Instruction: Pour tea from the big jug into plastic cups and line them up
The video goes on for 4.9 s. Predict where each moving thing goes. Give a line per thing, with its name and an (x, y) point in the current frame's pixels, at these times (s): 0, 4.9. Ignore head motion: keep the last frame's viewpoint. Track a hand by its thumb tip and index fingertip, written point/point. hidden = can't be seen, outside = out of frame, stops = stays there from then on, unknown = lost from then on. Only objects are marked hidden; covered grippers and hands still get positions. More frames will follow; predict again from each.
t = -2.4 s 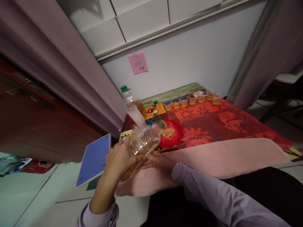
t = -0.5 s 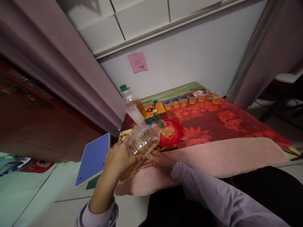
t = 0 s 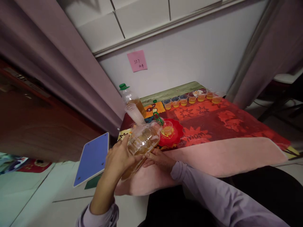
big clear jug with green handle: (141, 145) (125, 165)
left hand: (141, 153)/(131, 135) (133, 167)/(128, 157)
right hand: (145, 155)/(140, 156) (187, 166)/(181, 150)

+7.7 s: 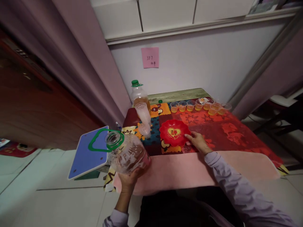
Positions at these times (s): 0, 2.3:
right hand: (185, 134)/(186, 134) (186, 129)/(185, 125)

